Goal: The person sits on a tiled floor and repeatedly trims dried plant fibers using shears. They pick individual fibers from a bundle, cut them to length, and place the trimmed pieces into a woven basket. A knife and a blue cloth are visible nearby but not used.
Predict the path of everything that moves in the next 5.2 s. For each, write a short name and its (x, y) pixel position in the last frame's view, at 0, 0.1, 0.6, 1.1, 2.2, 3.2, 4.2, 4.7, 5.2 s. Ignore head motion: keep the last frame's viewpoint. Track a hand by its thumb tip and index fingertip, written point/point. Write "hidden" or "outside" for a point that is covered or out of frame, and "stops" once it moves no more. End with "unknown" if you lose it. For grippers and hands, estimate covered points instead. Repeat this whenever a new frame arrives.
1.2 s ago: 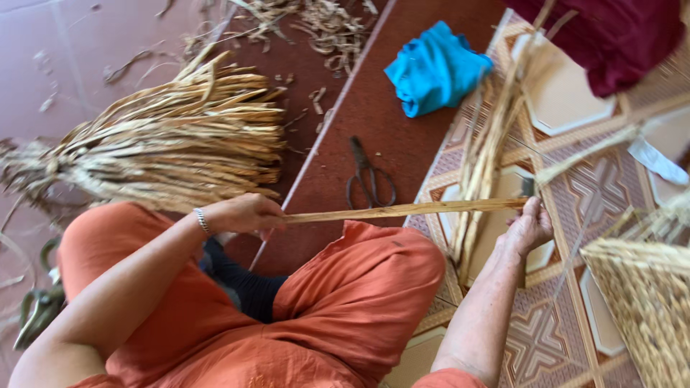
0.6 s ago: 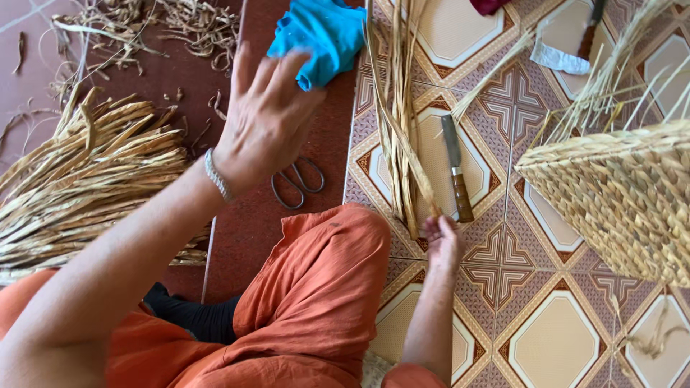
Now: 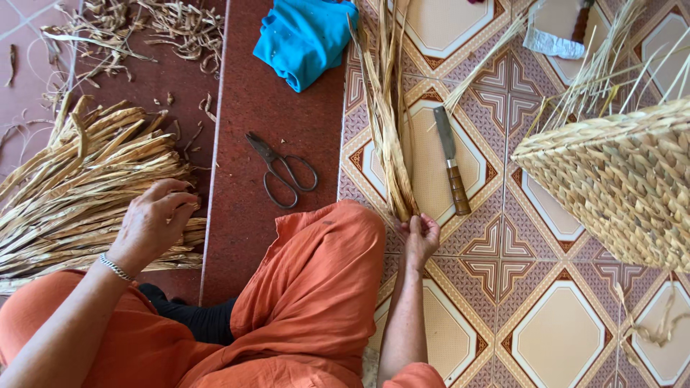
dried plant fiber strip: hidden hidden hidden hidden (260, 145) (301, 173) (282, 233) outside (148, 254)
left hand: (192, 206)/(193, 199) (193, 205)/(195, 199) (152, 174)/(156, 172) (173, 206)/(173, 201) (255, 153)/(260, 155) (283, 189)/(284, 208) (177, 329)/(183, 338) outside (96, 165)/(103, 151)
right hand: (416, 216)/(421, 215) (418, 210)/(423, 209) (329, 156)/(334, 153) (282, 155)/(287, 153) (266, 147)/(258, 139) (346, 113)/(338, 115) (411, 97)/(398, 96) (277, 144)/(283, 132) (295, 164)/(298, 140)

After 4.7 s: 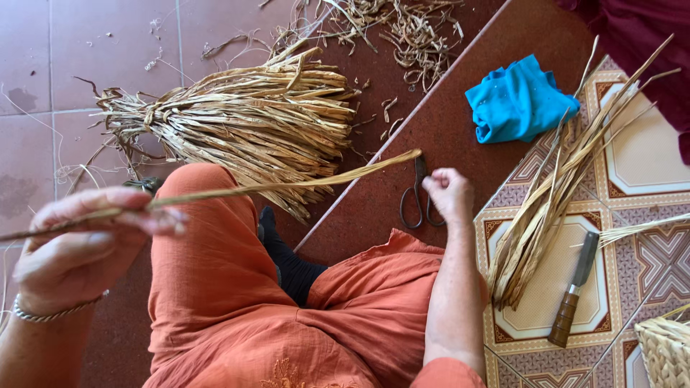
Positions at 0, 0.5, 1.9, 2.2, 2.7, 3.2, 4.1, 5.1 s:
dried plant fiber strip: (221, 193) (303, 212) (304, 219) (302, 224) (299, 227) (301, 230) (298, 231) (309, 112)
black metal shears: (420, 192) (420, 192) (434, 186) (421, 165) (418, 155) (382, 161) (365, 171) (405, 175)
left hand: (114, 228)/(150, 210) (322, 127)/(330, 119) (332, 140)/(336, 116) (337, 149)/(340, 130) (353, 145)/(357, 119) (356, 135)/(359, 134) (356, 144)/(358, 147) (351, 167)/(355, 161)
right hand: (426, 181)/(436, 174) (422, 203)/(438, 186) (421, 183)/(438, 182) (405, 155)/(427, 158) (395, 152)/(412, 143) (365, 160)/(375, 140) (353, 170)/(368, 151) (397, 182)/(407, 176)

